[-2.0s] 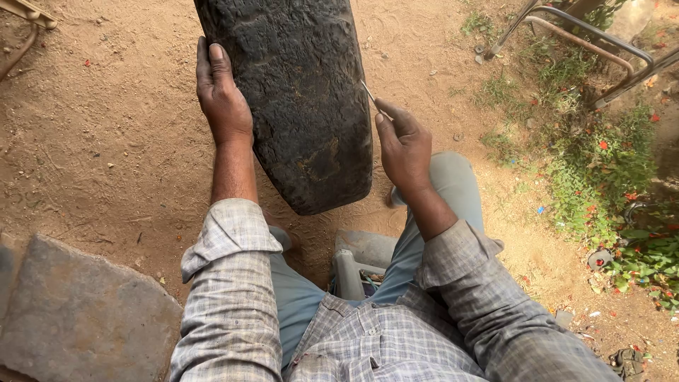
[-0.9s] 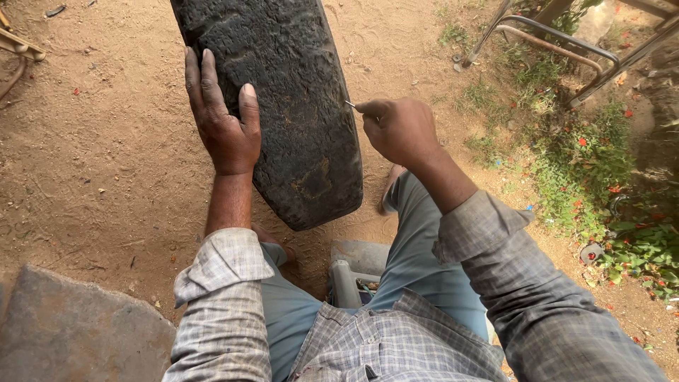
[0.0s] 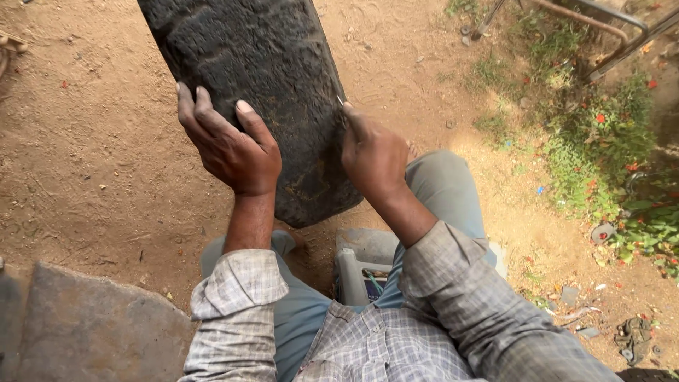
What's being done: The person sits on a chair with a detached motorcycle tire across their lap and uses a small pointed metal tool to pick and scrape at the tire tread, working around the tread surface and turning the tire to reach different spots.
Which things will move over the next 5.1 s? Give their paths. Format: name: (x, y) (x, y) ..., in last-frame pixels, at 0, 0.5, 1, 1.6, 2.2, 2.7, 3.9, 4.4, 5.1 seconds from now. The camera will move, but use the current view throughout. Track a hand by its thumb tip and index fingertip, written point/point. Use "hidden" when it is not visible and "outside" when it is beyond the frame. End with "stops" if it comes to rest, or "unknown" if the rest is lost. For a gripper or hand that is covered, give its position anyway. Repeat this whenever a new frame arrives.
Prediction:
worn black tire: (260, 83) (263, 79) (262, 83) (263, 84) (255, 79) (265, 90) (258, 80) (278, 113) (276, 63)
small pointed metal tool: (343, 104) (342, 97) (342, 95) (345, 99) (346, 113) (350, 126) (352, 130) (347, 132) (359, 124)
left hand: (237, 103)/(201, 86) (234, 97)/(201, 81) (233, 94)/(201, 79) (234, 95)/(203, 81) (236, 107)/(200, 95) (232, 45)/(152, 24) (230, 38)/(156, 15) (253, 67)/(233, 66) (244, 69)/(182, 47)
right hand: (350, 122)/(346, 107) (345, 120)/(347, 102) (342, 119)/(343, 101) (346, 124)/(348, 103) (350, 131)/(347, 112) (355, 145)/(352, 127) (354, 144)/(352, 125) (356, 152)/(346, 133) (370, 141)/(358, 127)

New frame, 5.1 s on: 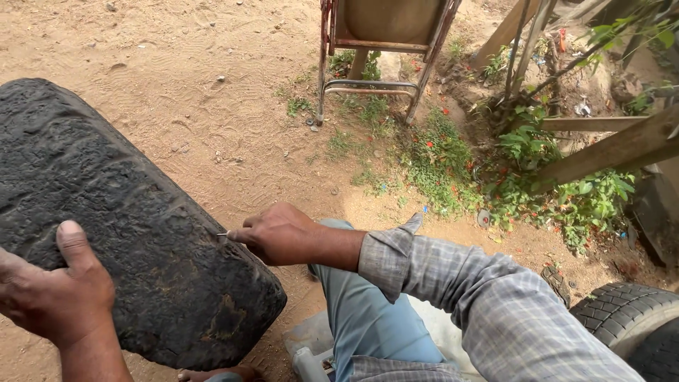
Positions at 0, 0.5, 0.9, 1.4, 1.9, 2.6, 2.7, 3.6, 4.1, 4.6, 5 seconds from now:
worn black tire: (117, 218) (111, 216) (106, 214) (100, 212) (110, 226) (107, 228) (110, 228) stops
right hand: (244, 245)/(228, 238) (253, 243)/(238, 237) (246, 240)/(234, 233) (237, 221)/(228, 228) (232, 218)/(227, 223) (226, 206)/(251, 211) (237, 221)/(255, 223) (246, 217)/(232, 225) (230, 204)/(240, 213) (214, 208)/(232, 207) (213, 209)/(229, 205)

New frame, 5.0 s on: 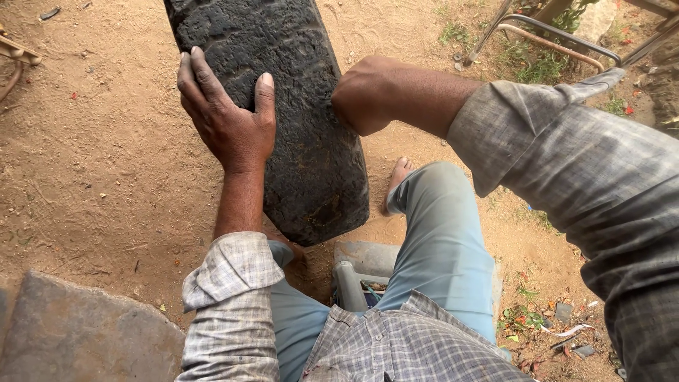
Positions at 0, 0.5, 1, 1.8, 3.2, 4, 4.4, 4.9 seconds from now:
worn black tire: (278, 90) (276, 95) (271, 99) (267, 107) (265, 105) (272, 103) (279, 106) (284, 104)
small pointed metal tool: hidden hidden hidden (355, 149) (392, 120) (364, 162) (374, 153) (375, 156)
left hand: (266, 75)/(194, 49) (266, 77)/(192, 52) (264, 77)/(189, 52) (261, 83)/(189, 54) (257, 92)/(186, 69) (254, 86)/(185, 64) (261, 77)/(188, 53) (264, 63)/(187, 39)
right hand: (360, 112)/(375, 115) (351, 127)/(357, 122) (357, 121)/(370, 131) (353, 157)/(355, 154) (387, 129)/(390, 140) (369, 168)/(363, 166) (377, 162)/(371, 158) (379, 165)/(372, 163)

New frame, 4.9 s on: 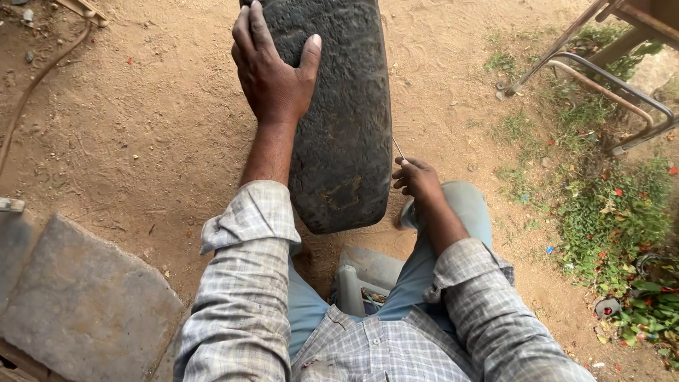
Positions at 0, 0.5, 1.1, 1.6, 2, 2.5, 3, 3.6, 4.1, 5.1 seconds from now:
small pointed metal tool: (401, 154) (405, 147) (389, 140) (389, 132) (384, 127) (384, 128) (381, 127) (375, 125) (370, 133) (383, 137)
left hand: (316, 38)/(252, 3) (311, 21)/outside (306, 24)/outside (305, 26)/outside (299, 24)/outside (301, 20)/outside (304, 15)/outside stops
right hand: (403, 162)/(397, 161) (407, 163)/(408, 143) (396, 159)/(393, 140) (400, 142)/(394, 133) (396, 134)/(390, 130) (388, 140)/(385, 131) (379, 143)/(382, 133) (370, 142)/(377, 130) (363, 143)/(373, 128) (383, 155)/(385, 141)

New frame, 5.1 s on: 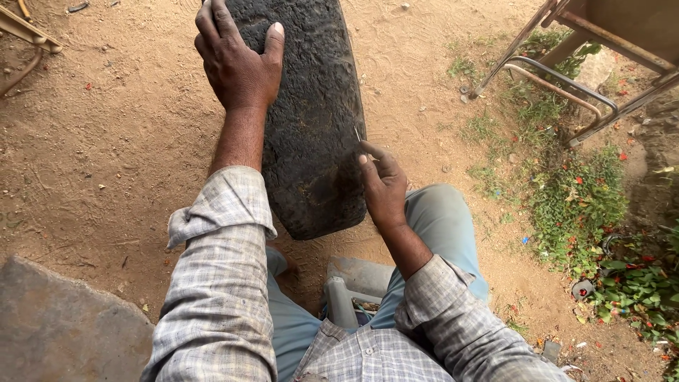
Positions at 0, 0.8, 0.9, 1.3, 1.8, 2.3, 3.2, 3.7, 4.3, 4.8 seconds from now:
worn black tire: (302, 90) (301, 95) (297, 96) (288, 92) (294, 92) (293, 88) (294, 90) (292, 92) (287, 97) (285, 97)
left hand: (276, 28)/outside (275, 33)/outside (273, 38)/(213, 2) (272, 39)/(213, 5) (278, 37)/(217, 4) (277, 32)/(218, 1) (275, 35)/(216, 4) (273, 35)/(213, 6) (269, 46)/(209, 13) (268, 50)/(206, 18)
right hand: (363, 160)/(363, 146) (374, 143)/(368, 136) (371, 141)/(363, 137) (371, 136)/(363, 137) (365, 139)/(362, 137) (363, 144)/(362, 138) (374, 136)/(369, 132) (362, 149)/(360, 143) (363, 136)/(359, 131) (360, 154)/(355, 148)

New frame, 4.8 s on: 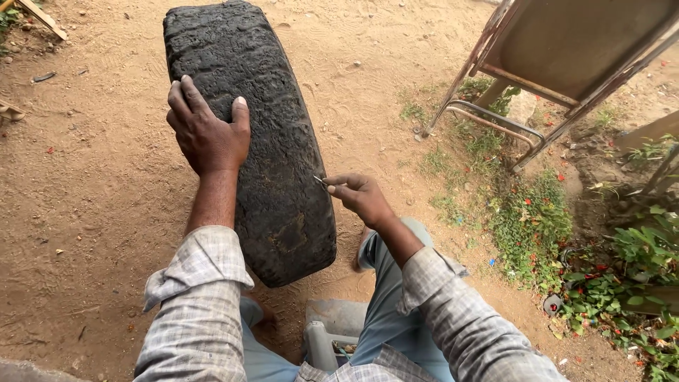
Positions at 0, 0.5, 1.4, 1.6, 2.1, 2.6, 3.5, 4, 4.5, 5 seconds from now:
worn black tire: (256, 143) (251, 140) (266, 138) (267, 138) (269, 138) (271, 139) (271, 139) (268, 136) (266, 140) (266, 142)
small pointed metal tool: (323, 183) (321, 183) (328, 175) (330, 174) (329, 175) (331, 180) (347, 167) (336, 160) (332, 162) (390, 155)
left hand: (238, 103)/(180, 78) (231, 108)/(178, 80) (246, 92)/(191, 69) (249, 90)/(194, 67) (251, 88)/(195, 66) (253, 89)/(196, 66) (254, 91)/(197, 67) (253, 93)/(196, 68) (253, 95)/(197, 72) (252, 98)/(195, 74)
right hand: (330, 191)/(325, 185) (323, 193)/(320, 184) (332, 189)/(329, 179) (332, 189)/(331, 179) (330, 190)/(330, 177) (332, 192)/(335, 179) (337, 172)/(336, 168) (330, 168)/(330, 167) (332, 169)/(331, 171) (380, 162)/(377, 167)

